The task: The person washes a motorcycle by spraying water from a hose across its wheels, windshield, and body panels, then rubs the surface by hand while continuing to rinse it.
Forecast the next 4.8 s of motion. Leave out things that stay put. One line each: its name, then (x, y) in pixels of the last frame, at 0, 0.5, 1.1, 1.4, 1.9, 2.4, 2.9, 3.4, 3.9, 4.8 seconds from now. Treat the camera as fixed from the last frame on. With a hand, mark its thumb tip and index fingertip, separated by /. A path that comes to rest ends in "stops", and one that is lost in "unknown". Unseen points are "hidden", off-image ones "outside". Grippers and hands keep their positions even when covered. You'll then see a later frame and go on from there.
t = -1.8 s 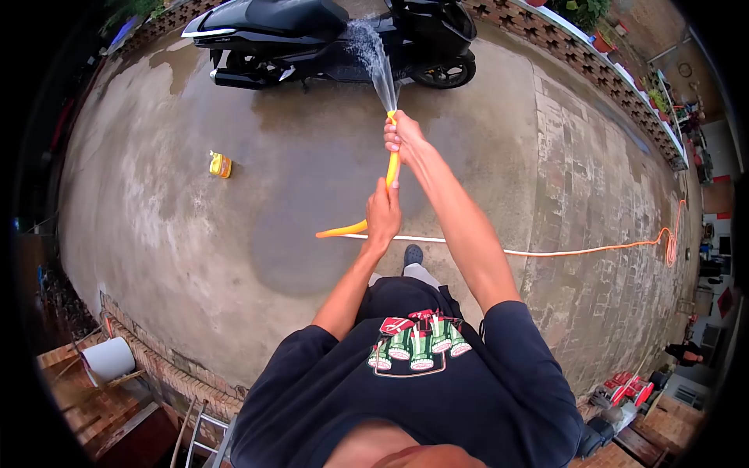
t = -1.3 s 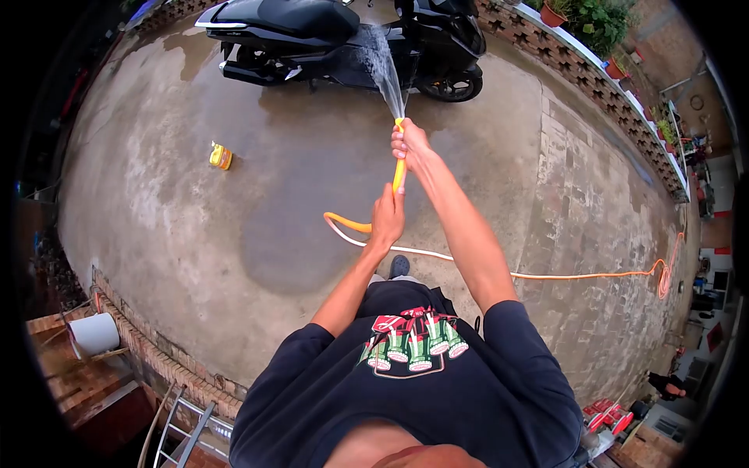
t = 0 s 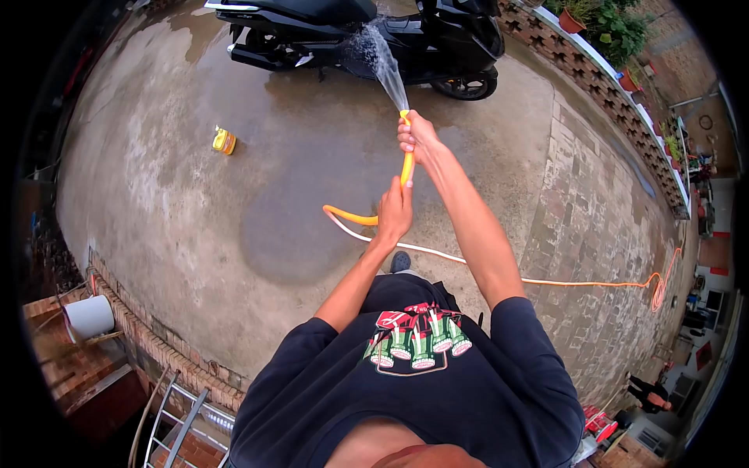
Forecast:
yellow garden hose: (366, 220) (369, 215) (372, 216) (362, 215) (318, 198) (316, 200) (340, 216) (352, 207) (363, 197) (359, 192)
left hand: (410, 183)/(404, 192) (413, 175)/(410, 184) (419, 173)/(416, 181) (404, 165)/(402, 174) (344, 149)/(345, 157) (345, 153)/(346, 161) (384, 176)/(381, 183) (402, 150)/(398, 159) (421, 132)/(418, 143) (412, 117)/(409, 128)
right hand: (407, 115)/(403, 122) (420, 109)/(414, 115) (428, 102)/(422, 109) (413, 91)/(406, 98) (372, 79)/(363, 84) (378, 81)/(369, 88) (409, 101)/(401, 109) (413, 66)/(407, 73) (421, 47)/(416, 55) (418, 34)/(411, 43)

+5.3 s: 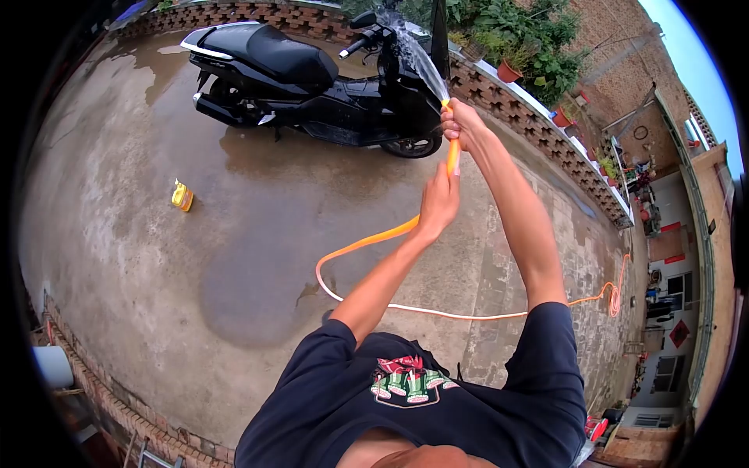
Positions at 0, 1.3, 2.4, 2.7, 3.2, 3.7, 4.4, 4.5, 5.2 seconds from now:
yellow garden hose: (398, 230) (309, 203) (357, 277) (402, 313) (449, 353) (425, 367) (448, 335) (464, 336) (541, 306)
left hand: (458, 169)/(452, 177) (344, 141)/(344, 147) (401, 249)/(395, 257) (438, 287)/(433, 294) (471, 328)/(466, 331) (446, 325)/(441, 328) (462, 324)/(454, 326) (472, 327)/(467, 329) (541, 301)/(537, 304)
right hand: (449, 102)/(445, 109) (376, 91)/(369, 94) (408, 201)/(403, 207) (435, 239)/(430, 246) (463, 285)/(459, 293) (438, 277)/(433, 288) (502, 266)/(499, 270) (516, 268)/(512, 273) (558, 245)/(557, 248)

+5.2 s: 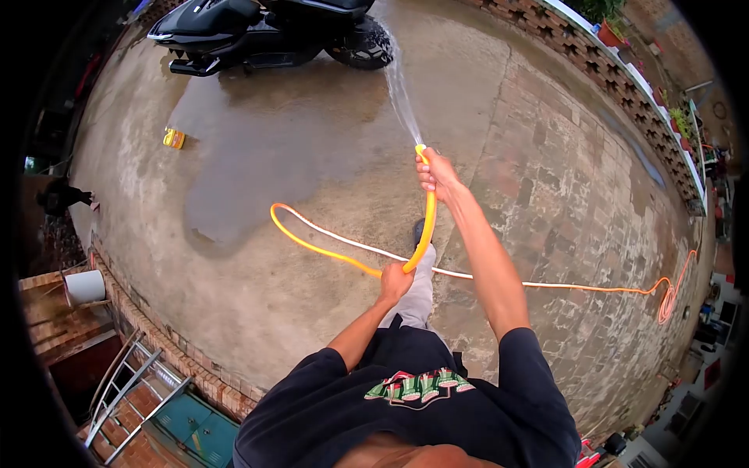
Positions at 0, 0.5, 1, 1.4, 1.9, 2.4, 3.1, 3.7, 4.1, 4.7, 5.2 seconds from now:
yellow garden hose: (369, 270) (431, 182) (477, 162) (512, 173) (505, 158) (494, 150) (488, 155) stops
left hand: (414, 265)/(411, 269) (462, 195)/(458, 202) (482, 189)/(480, 196) (524, 184)/(521, 189) (518, 151)/(518, 157) (491, 132)/(490, 133) (482, 129)/(483, 131) stops
right hand: (426, 150)/(423, 158) (446, 92)/(446, 99) (470, 90)/(469, 98) (517, 102)/(517, 108) (479, 96)/(480, 100) (446, 85)/(447, 89) (442, 79)/(443, 82) (439, 71)/(445, 74) (445, 70)/(450, 73) (442, 69)/(448, 73) (450, 68)/(453, 70)

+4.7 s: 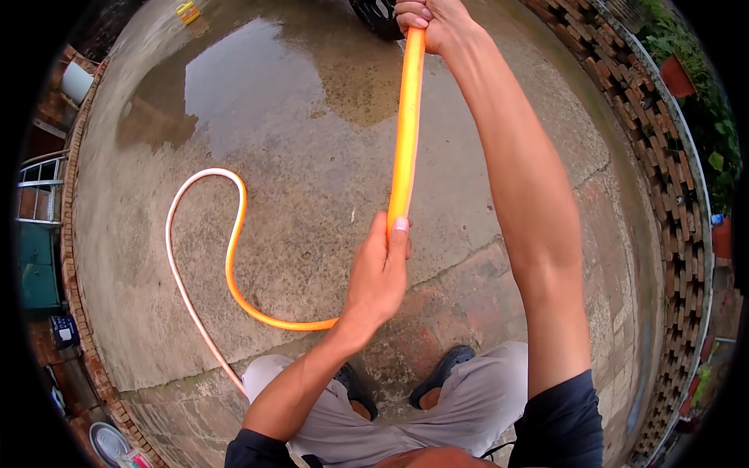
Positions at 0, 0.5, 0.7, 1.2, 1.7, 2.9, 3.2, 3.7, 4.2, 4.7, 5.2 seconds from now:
yellow garden hose: (310, 326) (313, 328) (318, 327) (330, 335) (336, 333) (361, 344) (379, 353) (382, 346) (383, 352) (381, 350) (387, 369)
left hand: (401, 221)/(410, 229) (410, 223)/(415, 232) (413, 222)/(418, 230) (434, 236)/(436, 242) (438, 232)/(440, 242) (451, 255)/(455, 263) (456, 287)/(463, 292) (453, 281)/(460, 287) (457, 287)/(464, 291) (458, 284)/(465, 288) (479, 309)/(477, 313)
right hand: outside (443, 1)/(448, 5) outside/(458, 2) (465, 4)/(467, 7) (461, 0)/(461, 1) (401, 14)/(396, 24) (406, 54)/(401, 68) (412, 46)/(407, 57) (409, 57)/(403, 71) (442, 52)/(438, 60) (480, 25)/(474, 32)

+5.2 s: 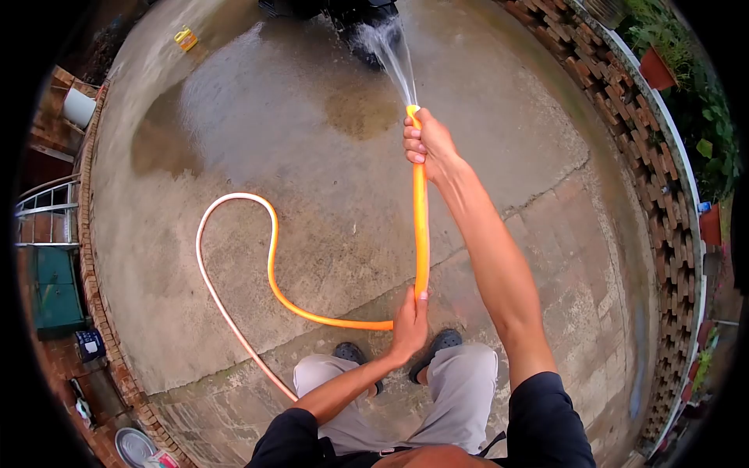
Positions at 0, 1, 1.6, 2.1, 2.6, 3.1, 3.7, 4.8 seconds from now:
yellow garden hose: (367, 325) (197, 330) (182, 326) (185, 325) (150, 329) (181, 378) outside hidden
left hand: (425, 294)/(427, 297) (261, 355)/(278, 356) (211, 339)/(232, 348) (195, 328)/(215, 343) (145, 312)/(167, 322) (181, 365)/(211, 375) outside unknown
right hand: (416, 114)/(411, 123) (241, 73)/(229, 93) (216, 106)/(210, 122) (209, 125)/(205, 139) (162, 82)/(157, 97) (205, 112)/(195, 128) outside unknown

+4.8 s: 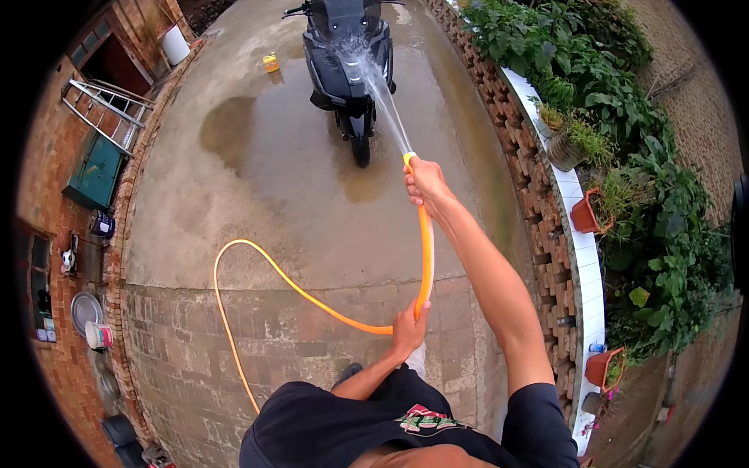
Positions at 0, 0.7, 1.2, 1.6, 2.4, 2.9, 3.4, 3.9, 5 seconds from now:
yellow garden hose: (372, 329) (467, 242) (529, 231) (553, 209) (552, 227) (548, 218) (538, 228) (529, 226) (510, 213)
left hand: (427, 300)/(425, 302) (513, 201)/(505, 213) (545, 172)/(537, 187) (570, 169)/(561, 182) (569, 200)/(562, 210) (563, 203)/(558, 214) (558, 226)/(551, 232) (544, 235)/(538, 244) (523, 238)/(522, 249)
right hand: (412, 160)/(408, 169) (468, 51)/(467, 57) (508, 38)/(510, 44) (531, 42)/(531, 48) (532, 93)/(533, 99) (535, 98)/(535, 102) (521, 131)/(523, 136) (518, 145)/(519, 149) (501, 149)/(502, 155)

